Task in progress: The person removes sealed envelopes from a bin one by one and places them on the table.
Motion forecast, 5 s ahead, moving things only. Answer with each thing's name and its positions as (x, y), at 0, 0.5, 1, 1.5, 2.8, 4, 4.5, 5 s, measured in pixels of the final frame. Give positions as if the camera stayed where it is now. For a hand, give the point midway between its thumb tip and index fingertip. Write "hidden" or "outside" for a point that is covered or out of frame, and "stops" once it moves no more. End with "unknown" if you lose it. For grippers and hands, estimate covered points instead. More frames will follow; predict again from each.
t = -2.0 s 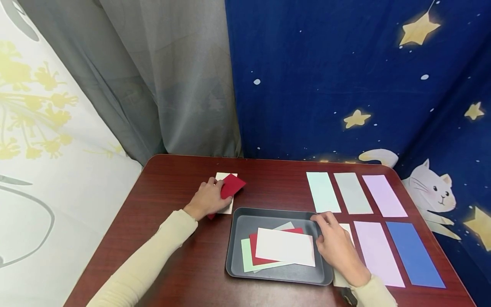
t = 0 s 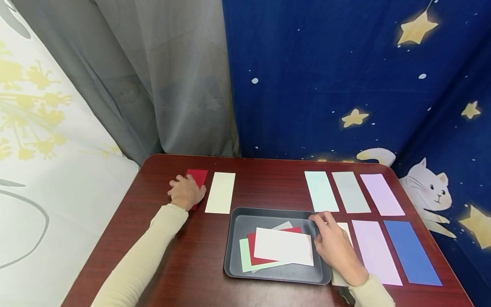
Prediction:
pale pink envelope: (283, 246) (283, 246) (283, 246) (283, 246) (284, 246) (284, 242) (278, 231) (272, 221)
left hand: (190, 183) (195, 183) (215, 186) (246, 202) (278, 246) (275, 242) (269, 232) (263, 222)

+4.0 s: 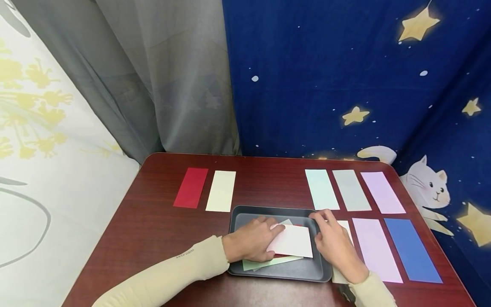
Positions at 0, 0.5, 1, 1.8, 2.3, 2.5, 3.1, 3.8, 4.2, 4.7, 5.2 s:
pale pink envelope: (284, 240) (278, 229) (272, 219) (252, 197) (239, 189) (233, 187) (213, 182) (190, 179) (177, 179) (165, 182) (163, 182)
left hand: (275, 240) (269, 230) (263, 220) (243, 199) (229, 191) (224, 189) (204, 185) (180, 183) (168, 183) (158, 184) (157, 185)

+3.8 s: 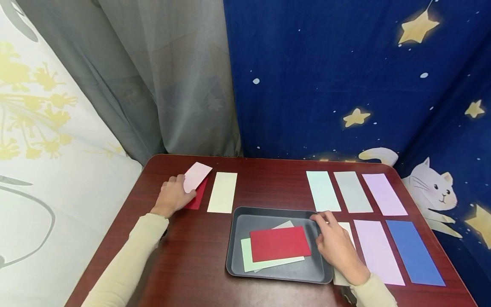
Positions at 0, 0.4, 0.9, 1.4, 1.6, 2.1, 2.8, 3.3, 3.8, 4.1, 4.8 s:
pale pink envelope: (192, 181) (178, 181) (167, 183) stops
left hand: (182, 184) (170, 185) (160, 186) (159, 187) (159, 186) (172, 183) (215, 194) (248, 216) (262, 242) (263, 246) (262, 247)

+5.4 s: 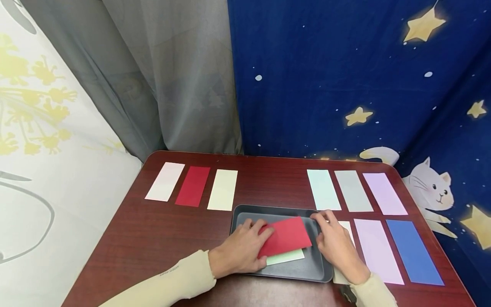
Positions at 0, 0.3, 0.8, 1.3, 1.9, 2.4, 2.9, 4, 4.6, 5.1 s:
red envelope: (280, 238) (274, 234) (251, 229) (229, 228) (214, 234) (210, 242) stops
left hand: (265, 244) (259, 241) (237, 240) (219, 241) (207, 244) (206, 251) (207, 256) (218, 231) (254, 245) (258, 256)

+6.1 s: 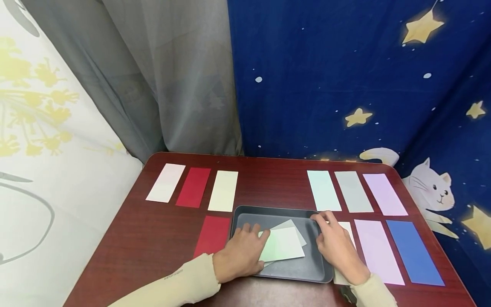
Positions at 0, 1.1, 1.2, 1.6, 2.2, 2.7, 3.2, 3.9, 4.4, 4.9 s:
light green envelope: (273, 246) (260, 234) (258, 233) (240, 232) (213, 233) (194, 237) (177, 239) (172, 243) stops
left hand: (259, 249) (245, 236) (242, 235) (226, 234) (199, 237) (180, 243) (166, 247) (168, 250) (174, 245) (200, 235)

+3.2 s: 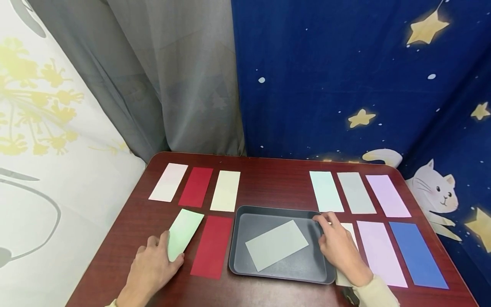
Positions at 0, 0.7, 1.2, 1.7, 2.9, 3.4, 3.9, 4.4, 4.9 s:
left hand: (168, 246) (171, 250) (176, 245) (203, 235) (268, 249) (265, 251) (264, 249) (265, 247) (266, 242)

